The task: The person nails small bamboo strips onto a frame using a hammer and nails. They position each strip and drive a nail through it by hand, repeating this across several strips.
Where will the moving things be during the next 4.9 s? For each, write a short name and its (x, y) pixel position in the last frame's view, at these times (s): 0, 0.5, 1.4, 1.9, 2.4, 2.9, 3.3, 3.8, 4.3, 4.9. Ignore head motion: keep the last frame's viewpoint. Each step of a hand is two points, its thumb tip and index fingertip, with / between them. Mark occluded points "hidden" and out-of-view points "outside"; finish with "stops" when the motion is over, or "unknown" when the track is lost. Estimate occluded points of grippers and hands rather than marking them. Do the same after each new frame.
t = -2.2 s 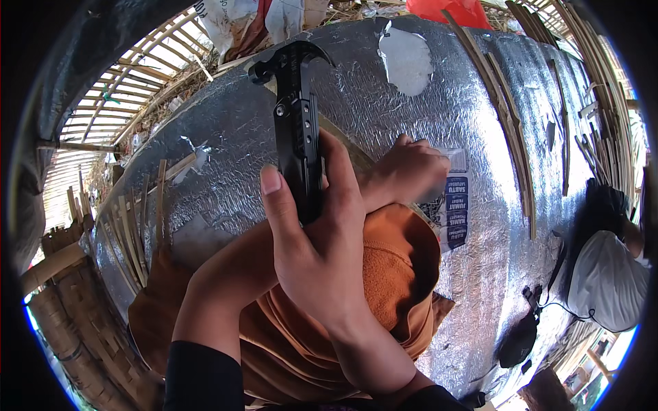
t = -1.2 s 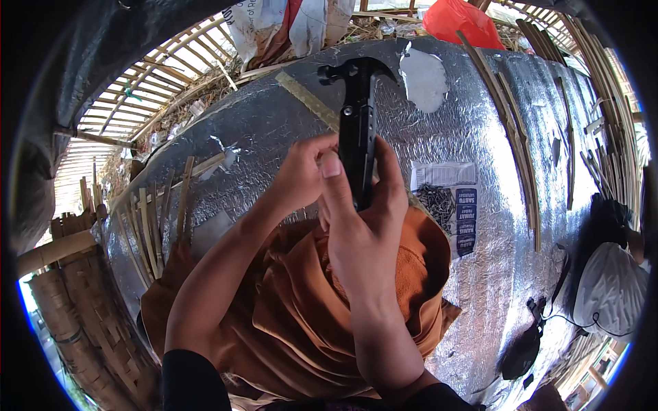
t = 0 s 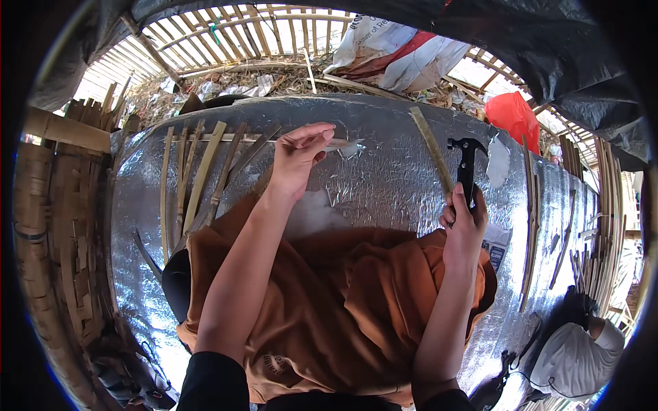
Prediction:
black multi-tool claw hammer: (466, 171) (457, 168) (450, 168) (443, 168) (438, 166) (357, 142) (352, 143) (356, 143) (352, 149) (357, 142)
left hand: (328, 133)/(331, 128) (319, 136)/(317, 126) (331, 138)/(327, 130) (331, 138)/(331, 135) (334, 143)/(332, 141) stops
right hand: (458, 184)/(458, 187) (450, 183)/(449, 186) (445, 184)/(444, 185) (439, 184)/(438, 186) (430, 183)/(431, 185) (361, 161)/(368, 147) (346, 156)/(353, 150) (353, 163)/(364, 148) stops

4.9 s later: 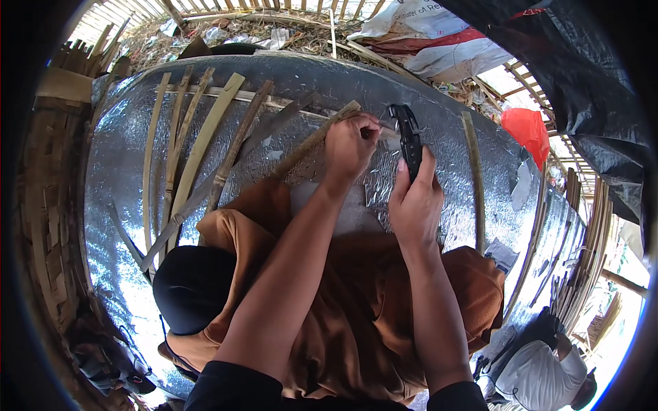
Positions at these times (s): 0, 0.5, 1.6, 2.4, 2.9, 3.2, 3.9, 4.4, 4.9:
black multi-tool claw hammer: (410, 141) (407, 147) (405, 146) (403, 150) (409, 151) (420, 145) (399, 150) (407, 143) (434, 137)
right hand: (396, 168)/(416, 149) (400, 170)/(420, 149) (401, 162)/(408, 154) (398, 169)/(415, 152) (400, 171)/(418, 152) (408, 166)/(430, 147) (394, 172)/(410, 154) (400, 167)/(415, 151) (410, 160)/(431, 142)

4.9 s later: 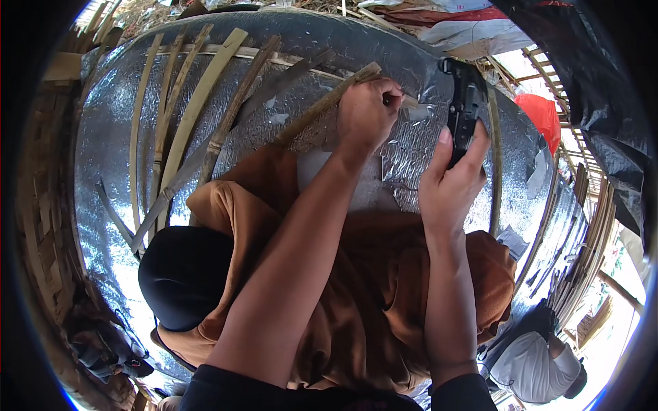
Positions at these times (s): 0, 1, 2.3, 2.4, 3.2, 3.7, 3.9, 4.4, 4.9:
black multi-tool claw hammer: (464, 112) (421, 123) (475, 116) (438, 117) (473, 115) (460, 115) (432, 123) (433, 120) (472, 119)
right hand: (436, 134)/(460, 117) (417, 144)/(433, 126) (444, 136)/(470, 122) (439, 139)/(465, 125) (442, 137)/(464, 122) (444, 135)/(468, 120) (424, 143)/(437, 131) (424, 142)/(442, 128) (447, 139)/(468, 126)

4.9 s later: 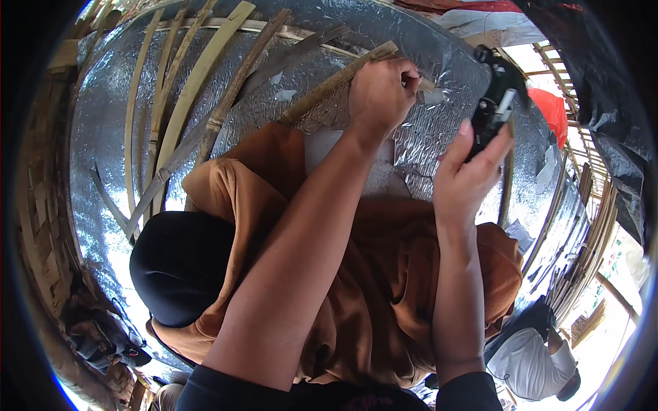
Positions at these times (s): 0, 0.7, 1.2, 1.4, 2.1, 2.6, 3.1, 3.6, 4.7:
black multi-tool claw hammer: (492, 105) (450, 107) (445, 106) (496, 103) (510, 106) (479, 100) (453, 103) (452, 105) (446, 108)
right hand: (465, 123)/(486, 113) (445, 128)/(463, 112) (449, 123)/(470, 109) (471, 121)/(491, 108) (495, 117)/(497, 112) (465, 116)/(476, 107) (445, 123)/(461, 106) (445, 124)/(459, 105) (438, 128)/(455, 110)

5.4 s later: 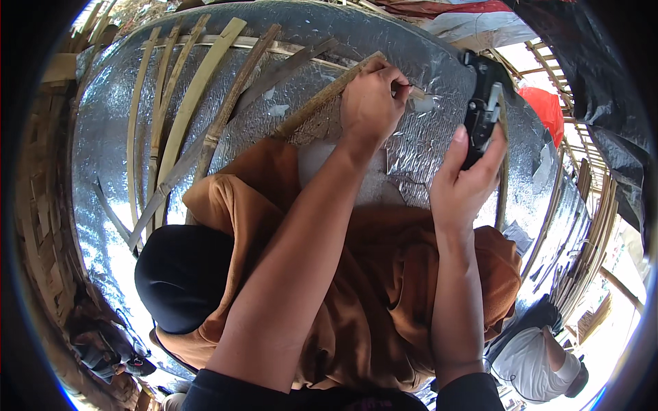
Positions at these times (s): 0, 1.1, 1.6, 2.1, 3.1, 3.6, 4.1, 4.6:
black multi-tool claw hammer: (482, 110) (542, 134) (450, 95) (344, 47) (379, 74) (380, 98) (380, 99) (380, 105)
small metal nail: (409, 86) (394, 85) hidden hidden (397, 91) stops
left hand: (407, 92)/(401, 88) (392, 90)/(387, 82) (438, 105)/(422, 110) (363, 46)/(357, 70) (381, 98)/(367, 97) (380, 118)/(365, 95) (383, 121)/(368, 95) (377, 127)/(365, 101)
right hand: (452, 133)/(475, 118) (529, 131)/(524, 132) (436, 118)/(456, 103) (413, 107)/(426, 93) (398, 99)/(403, 95) stops

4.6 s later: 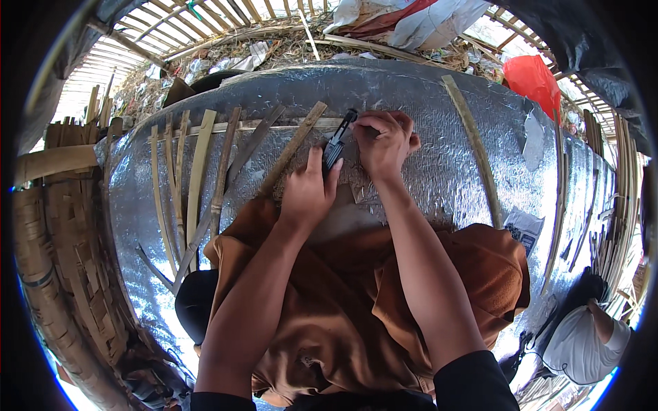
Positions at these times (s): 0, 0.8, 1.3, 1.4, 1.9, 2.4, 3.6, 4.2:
black multi-tool claw hammer: (335, 144) (331, 144) (335, 145) (336, 141) (341, 143) (312, 136) (335, 137) (337, 143)
left hand: (338, 163)/(322, 144) (337, 161)/(320, 149) (339, 163)/(325, 150) (340, 158)/(325, 145) (341, 165)/(327, 150) (325, 150)/(314, 152) (341, 154)/(327, 148) (342, 161)/(327, 146)

